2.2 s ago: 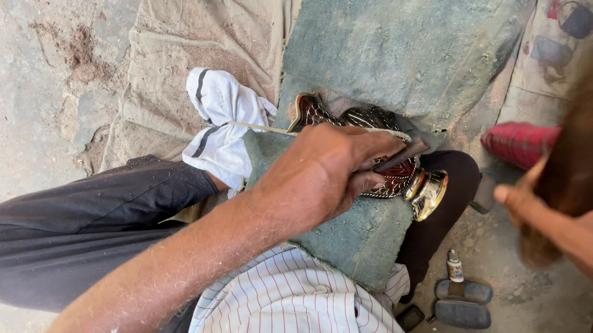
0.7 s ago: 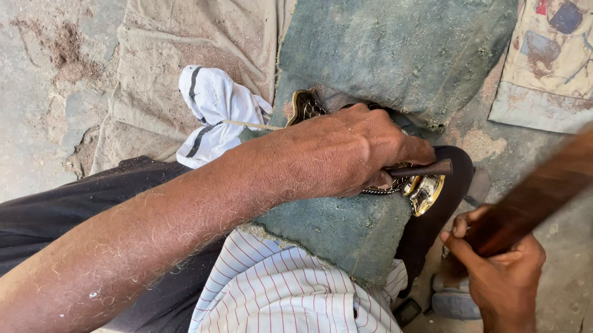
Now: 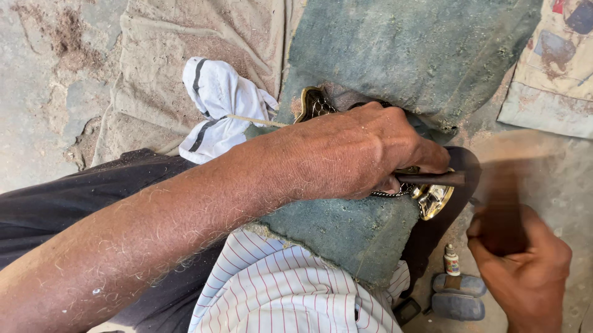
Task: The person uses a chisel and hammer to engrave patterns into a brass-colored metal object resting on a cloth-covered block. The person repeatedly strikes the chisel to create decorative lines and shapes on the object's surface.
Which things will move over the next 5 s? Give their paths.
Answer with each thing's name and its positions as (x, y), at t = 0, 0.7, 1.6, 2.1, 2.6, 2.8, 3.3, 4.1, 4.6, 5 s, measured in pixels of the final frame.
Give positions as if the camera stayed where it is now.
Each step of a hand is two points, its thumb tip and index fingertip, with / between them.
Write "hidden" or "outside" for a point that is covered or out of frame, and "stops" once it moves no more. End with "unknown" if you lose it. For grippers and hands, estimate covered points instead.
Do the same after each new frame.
dark metal chisel: (429, 179) (397, 144) (348, 140) (361, 140) (392, 141) (398, 149) (423, 191) (414, 144) (422, 165) (409, 156)
wooden stick mallet: (503, 203) (562, 149) (535, 33) (543, 75) (549, 114) (501, 159) (528, 240) (559, 256) (558, 233) (556, 168)
left hand: (400, 196)/(450, 162) (390, 176)/(397, 129) (360, 173)/(343, 146) (374, 174)/(360, 148) (382, 179)/(388, 133) (389, 180)/(407, 128) (394, 206)/(445, 180) (395, 174)/(429, 121) (406, 176)/(448, 142) (392, 180)/(424, 133)
right hand: (472, 232)/(485, 211) (509, 183)/(516, 148) (528, 122)/(509, 92) (549, 136)/(563, 110) (510, 190)/(533, 164) (504, 219)/(526, 198) (461, 263)/(483, 255) (490, 258)/(523, 235) (484, 227)/(507, 207) (499, 225)/(519, 194)

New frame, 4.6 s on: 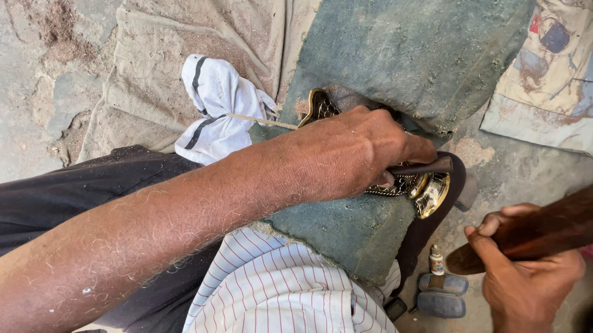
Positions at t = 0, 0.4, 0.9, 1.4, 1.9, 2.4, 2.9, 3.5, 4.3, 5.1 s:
dark metal chisel: (420, 168) (408, 160) (386, 139) (410, 158) (420, 176) (412, 175) (396, 151) (379, 148) (374, 145) (327, 145)
wooden stick mallet: (537, 234) (535, 175) (492, 126) (552, 221) (543, 206) (481, 205) (540, 146) (476, 140) (490, 95) (501, 223)
left hand: (405, 179)/(444, 148) (392, 183)/(422, 139) (378, 170)/(386, 127) (395, 184)/(421, 140) (394, 198)/(438, 162) (385, 194)/(425, 160) (383, 180)/(397, 140) (373, 176)/(378, 138) (372, 181)/(372, 141) (368, 169)/(385, 131)
right hand: (472, 229)/(493, 210) (484, 227)/(502, 198) (508, 183)/(506, 154) (516, 216)/(556, 194) (478, 236)/(494, 221) (475, 237)/(486, 222) (503, 210)/(513, 184) (511, 176)/(506, 158) (496, 158)/(500, 131) (431, 243)/(450, 225)

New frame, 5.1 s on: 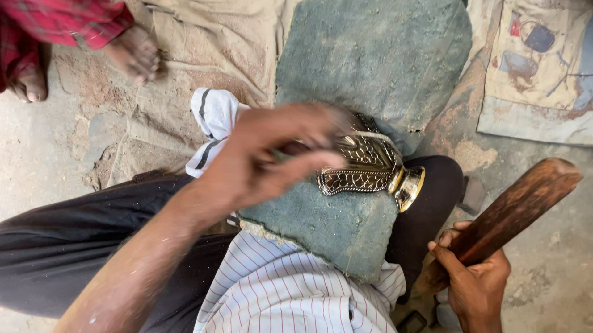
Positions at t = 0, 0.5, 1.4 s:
wooden stick mallet: (502, 220) (402, 245) hidden
left hand: (336, 165)/(347, 131) (298, 170)/(293, 162) (348, 161)/(332, 154)
right hand: (434, 246)/(452, 226) (393, 275)/(405, 242) unknown

